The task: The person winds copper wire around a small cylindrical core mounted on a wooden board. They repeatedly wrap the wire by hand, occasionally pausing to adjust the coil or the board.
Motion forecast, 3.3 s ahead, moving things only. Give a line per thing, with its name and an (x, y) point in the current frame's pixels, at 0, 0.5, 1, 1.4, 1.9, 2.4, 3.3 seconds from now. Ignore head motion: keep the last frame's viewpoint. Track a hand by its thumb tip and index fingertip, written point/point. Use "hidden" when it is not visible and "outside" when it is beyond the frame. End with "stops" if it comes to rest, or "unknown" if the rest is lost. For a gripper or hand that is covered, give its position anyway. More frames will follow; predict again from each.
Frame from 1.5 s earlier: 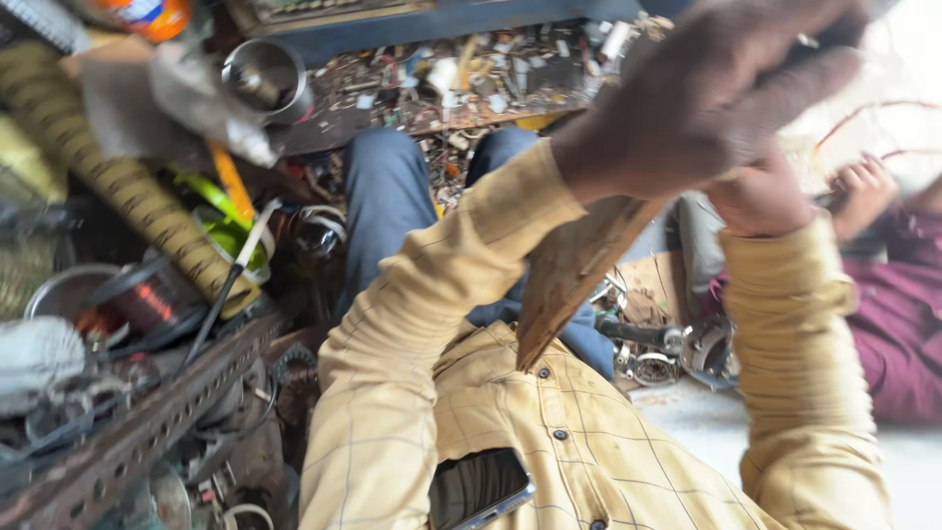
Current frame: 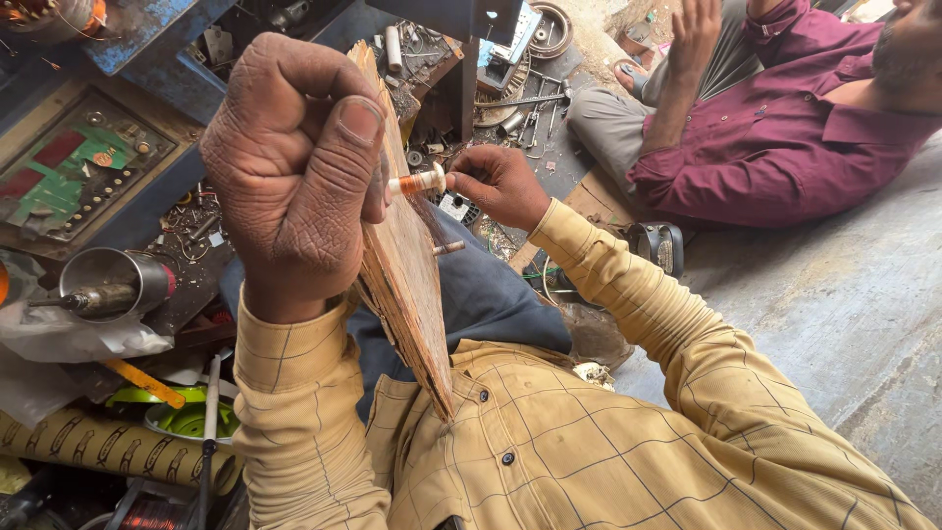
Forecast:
wooden board with pegs: (400, 250) (401, 251) (398, 256) (394, 259) (380, 270) (382, 260) (401, 237)
thin copper wire: (418, 191) (420, 191) (420, 194) (421, 193) (436, 177) (426, 182) (415, 181)
left hand: (362, 98)/(359, 119) (365, 98)/(364, 119) (366, 103)/(366, 124) (365, 105)/(360, 123) (360, 103)/(390, 121) (351, 100)/(379, 135) (349, 91)/(372, 129)
right hand: (449, 181)/(453, 182) (452, 189)/(458, 189) (454, 194)/(460, 194) (453, 200)/(458, 199) (461, 188)/(470, 187) (457, 193)/(465, 188) (499, 198)/(495, 200)

